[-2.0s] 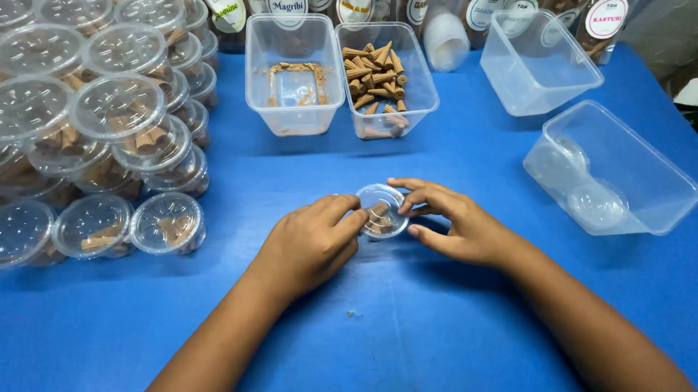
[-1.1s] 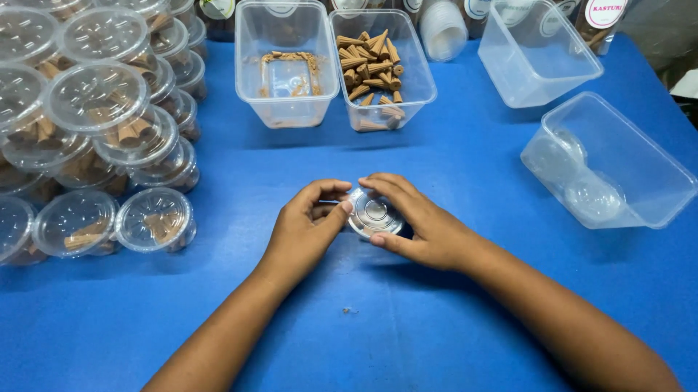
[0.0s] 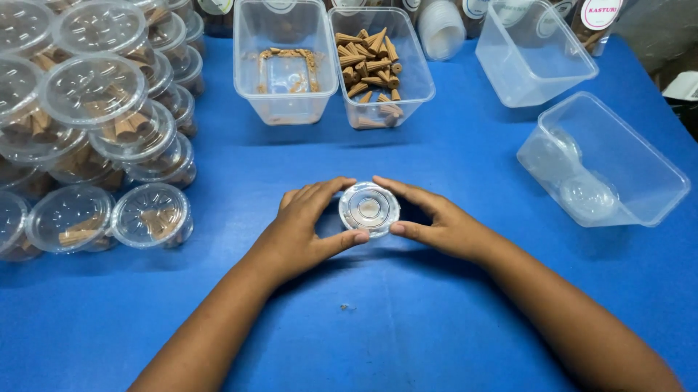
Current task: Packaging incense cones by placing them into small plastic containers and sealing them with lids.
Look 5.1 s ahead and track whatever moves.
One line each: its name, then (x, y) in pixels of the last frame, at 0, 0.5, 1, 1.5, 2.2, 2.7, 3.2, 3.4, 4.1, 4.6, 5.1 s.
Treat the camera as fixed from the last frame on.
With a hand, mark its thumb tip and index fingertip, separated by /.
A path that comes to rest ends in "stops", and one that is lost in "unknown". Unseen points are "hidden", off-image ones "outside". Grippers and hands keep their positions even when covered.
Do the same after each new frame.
left hand: (358, 243)/(348, 184) (344, 226)/(343, 185) (356, 243)/(356, 189) (344, 220)/(354, 182) (357, 252)/(350, 205) (361, 245)/(358, 207) (359, 242)/(367, 214) (357, 241)/(369, 216) (366, 245)/(367, 214) (368, 243)/(366, 216) (370, 239)/(348, 186)
right hand: (392, 231)/(379, 183) (394, 236)/(396, 197) (392, 241)/(392, 169) (399, 224)/(399, 198) unknown

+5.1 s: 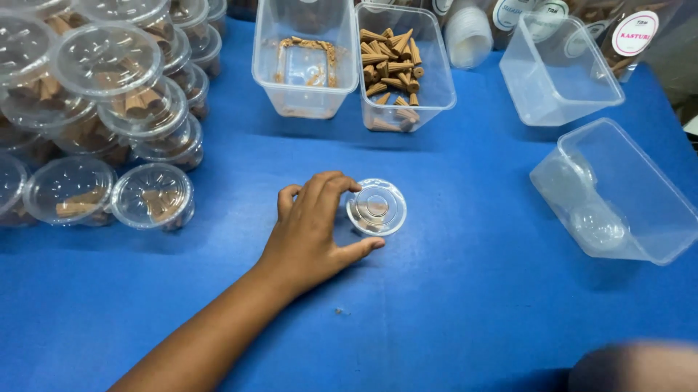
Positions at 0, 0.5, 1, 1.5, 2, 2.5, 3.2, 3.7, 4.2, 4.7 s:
small clear lidded cup of incense cones: (376, 208) (383, 215) (377, 213) (367, 212) (371, 216) (375, 189) (377, 194) (366, 227) (75, 330) outside
left hand: (375, 245)/(360, 188) (365, 250)/(369, 190) (365, 243)/(369, 185) (360, 246)/(357, 181) (362, 244)/(365, 182) (350, 204)/(354, 193) (371, 226)/(366, 177) (359, 268)/(354, 202) (109, 364)/(62, 326) outside

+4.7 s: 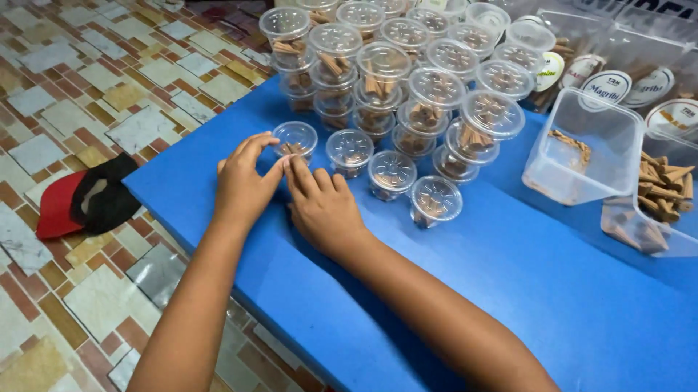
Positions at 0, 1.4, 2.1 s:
small clear lidded cup of incense cones: (293, 146) (328, 137) (328, 137)
left hand: (286, 164)/(277, 146) (583, 321)/(584, 310) (584, 318)/(590, 313)
right hand: (294, 201)/(286, 164) outside outside

